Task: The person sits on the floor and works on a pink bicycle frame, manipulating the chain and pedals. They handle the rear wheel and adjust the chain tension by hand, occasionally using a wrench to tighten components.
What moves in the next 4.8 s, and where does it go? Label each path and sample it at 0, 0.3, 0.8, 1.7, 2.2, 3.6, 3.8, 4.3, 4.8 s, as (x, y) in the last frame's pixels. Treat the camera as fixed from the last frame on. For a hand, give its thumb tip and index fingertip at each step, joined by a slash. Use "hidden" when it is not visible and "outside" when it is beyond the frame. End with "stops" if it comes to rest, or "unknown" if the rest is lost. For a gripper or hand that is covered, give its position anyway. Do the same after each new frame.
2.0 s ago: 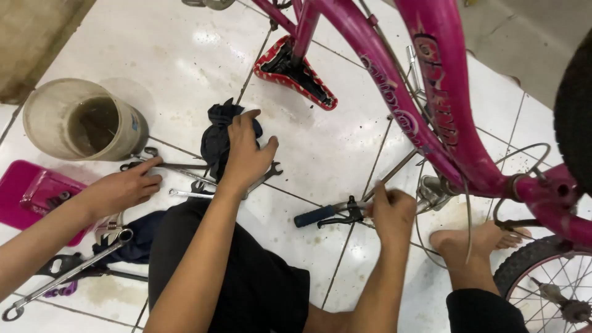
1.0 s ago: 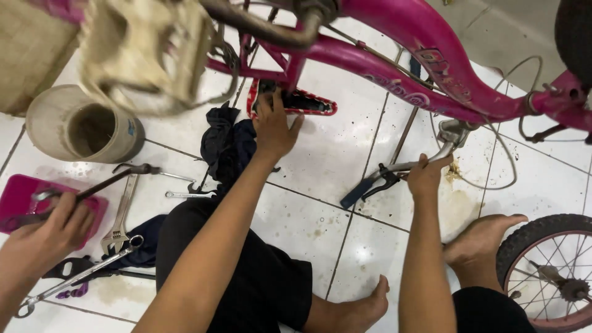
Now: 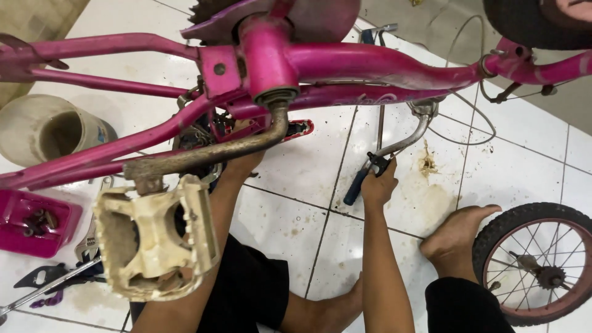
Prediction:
pink bicycle frame: (268, 65) (247, 73) (316, 88) (416, 166) (430, 208) (469, 222) (492, 230) (473, 212) (432, 195)
left hand: (283, 193)/(273, 172) (280, 204)/(274, 184) (304, 207)/(302, 190) outside/(266, 232) outside/(315, 306) (439, 329)/(414, 243) outside/(440, 256) (390, 78)/(386, 70) (395, 47)/(392, 31)
right hand: (374, 173)/(393, 160) (387, 171)/(406, 153) (374, 122)/(381, 122) (463, 126)/(445, 122) (454, 103)/(427, 108) (445, 275)/(493, 159) (477, 286)/(521, 171) (470, 267)/(526, 163) (476, 273)/(515, 168)

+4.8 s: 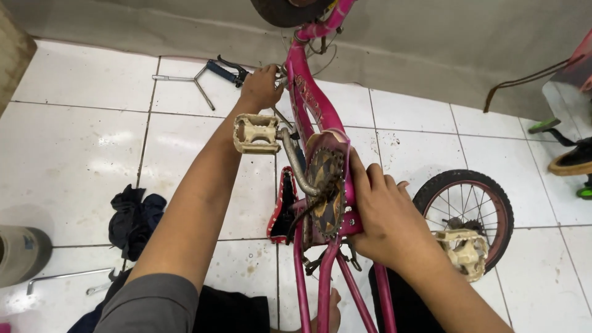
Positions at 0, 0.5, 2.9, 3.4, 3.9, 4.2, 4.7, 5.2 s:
pink bicycle frame: (339, 190) (337, 183) (278, 119) (275, 118) (303, 112) (307, 95) (311, 109) (313, 104)
left hand: (284, 84)/(278, 73) (253, 85)/(255, 81) (210, 110)/(210, 98) (271, 208)/(251, 155) (291, 188)/(275, 155) (295, 182)/(279, 152) (321, 192)/(287, 188) (337, 222)/(334, 219)
right hand: (359, 238)/(356, 154) (361, 235)/(347, 146) (295, 157)/(271, 85) (292, 161)/(272, 85) (356, 182)/(383, 168) (359, 176)/(361, 167) (390, 209)/(385, 179) (431, 202)/(405, 194)

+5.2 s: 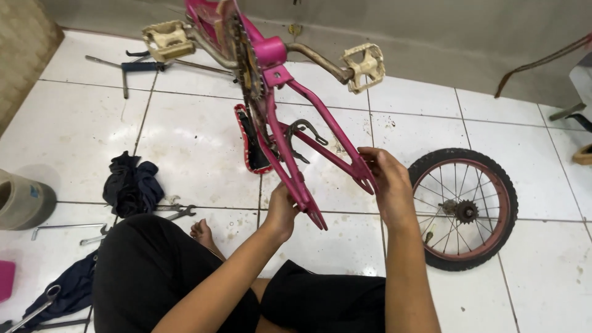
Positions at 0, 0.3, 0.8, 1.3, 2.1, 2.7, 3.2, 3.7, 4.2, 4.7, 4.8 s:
pink bicycle frame: (266, 60) (264, 68) (264, 68) (264, 68) (264, 68) (264, 68) (264, 68) (263, 63) (215, 69) (196, 65) (197, 65)
small bicycle wheel with black tire and sprocket: (459, 209) (459, 209) (459, 201) (384, 190) (372, 194) (368, 193) (369, 202) (405, 213) (358, 181) (369, 181) (365, 182)
left hand: (299, 184)/(300, 182) (358, 213)/(358, 207) (389, 194)/(394, 184) (357, 172)/(337, 155) (326, 181)/(323, 178) (351, 199)/(334, 176) (290, 222)/(319, 187) (308, 203)/(294, 204) (220, 217)/(231, 208) (179, 226)/(209, 212) (210, 212)/(219, 199)
right hand: (381, 153)/(361, 149) (380, 194)/(384, 187) (392, 199)/(416, 191) (393, 186)/(390, 189) (413, 196)/(423, 198) (398, 205)/(419, 187) (380, 221)/(395, 206) (421, 251)/(434, 231) (362, 201)/(370, 187) (407, 203)/(415, 192) (406, 208)/(410, 198)

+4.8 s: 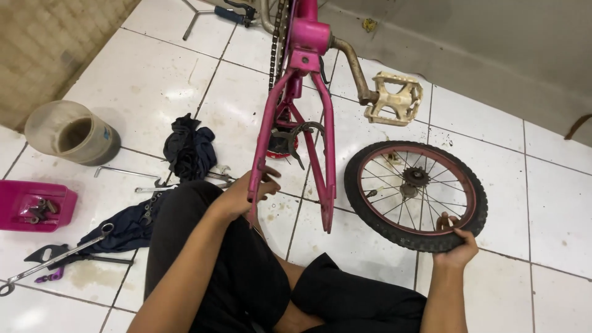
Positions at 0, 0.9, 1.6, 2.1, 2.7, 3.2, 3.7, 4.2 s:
small bicycle wheel with black tire and sprocket: (415, 194) (403, 195) stops
metal brake caliper: (305, 135) (316, 148) (315, 153) (315, 150) (298, 175) (312, 169) (296, 176) (290, 171)
left hand: (274, 188)/(280, 177) (293, 142)/(295, 153) (297, 144)/(293, 139) (287, 142)/(292, 147) (275, 152)/(282, 159) (291, 149)/(295, 152) (282, 150)/(281, 149) (286, 161)/(276, 157)
right hand: (456, 230)/(461, 221) (326, 137)/(326, 129) (331, 147)/(325, 140) (334, 152)/(331, 139) (339, 158)/(338, 147) (293, 163)/(289, 152) (295, 165)/(288, 163) (288, 177)/(295, 159)

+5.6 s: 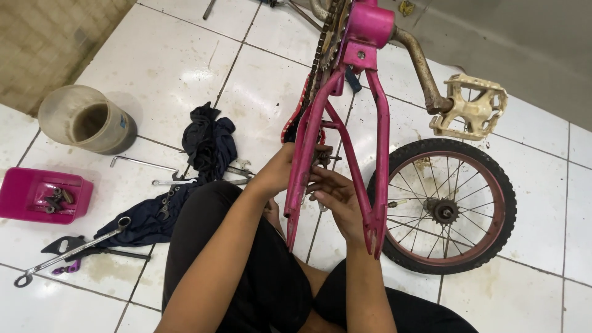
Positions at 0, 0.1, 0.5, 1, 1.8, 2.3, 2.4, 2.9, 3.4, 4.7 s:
left hand: (314, 164)/(317, 156) (309, 154)/(319, 149) (293, 143)/(325, 137) (294, 131)/(331, 138) (312, 167)/(317, 151) (304, 164)/(315, 151) (305, 165)/(316, 151) (300, 184)/(313, 156) (298, 182)/(308, 140) (304, 148)/(301, 134)
right hand: (317, 195)/(315, 168) (318, 194)/(315, 167) (317, 197)/(316, 166) (338, 176)/(341, 162) (338, 171)/(340, 162) (331, 176)/(333, 164) (333, 174)/(332, 163) (344, 170)/(334, 164) (333, 172)/(331, 161) (314, 192)/(325, 141)

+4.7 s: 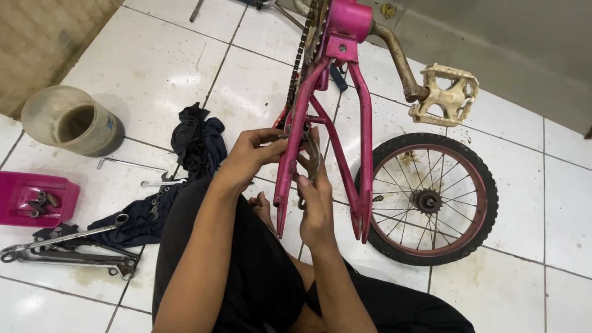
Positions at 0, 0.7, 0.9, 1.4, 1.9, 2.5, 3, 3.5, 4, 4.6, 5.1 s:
metal brake caliper: (309, 153) (306, 134) (288, 126) (227, 120) (252, 130) (238, 117) (254, 129) (263, 133) (254, 131) stops
dark bicycle chain: (297, 67) (297, 67) (297, 67) (297, 67) (299, 85) (294, 94) (297, 90) (297, 96) (295, 100) (296, 98) (300, 104)
left hand: (292, 140)/(289, 128) (279, 123)/(286, 126) (258, 108)/(267, 119) (233, 104)/(233, 104) (252, 137)/(259, 131) (234, 127)/(245, 117) (237, 120)/(246, 107) (253, 123)/(251, 112) (259, 129)/(256, 118) stops
right hand: (302, 179)/(312, 131) (343, 157)/(321, 133) (331, 148)/(310, 129) (289, 142)/(291, 124) (281, 144)/(303, 128) (283, 146)/(285, 140) (268, 144)/(275, 148) (269, 157)/(271, 158) (270, 177)/(272, 168) (284, 172)/(279, 174) (277, 183)/(286, 176)

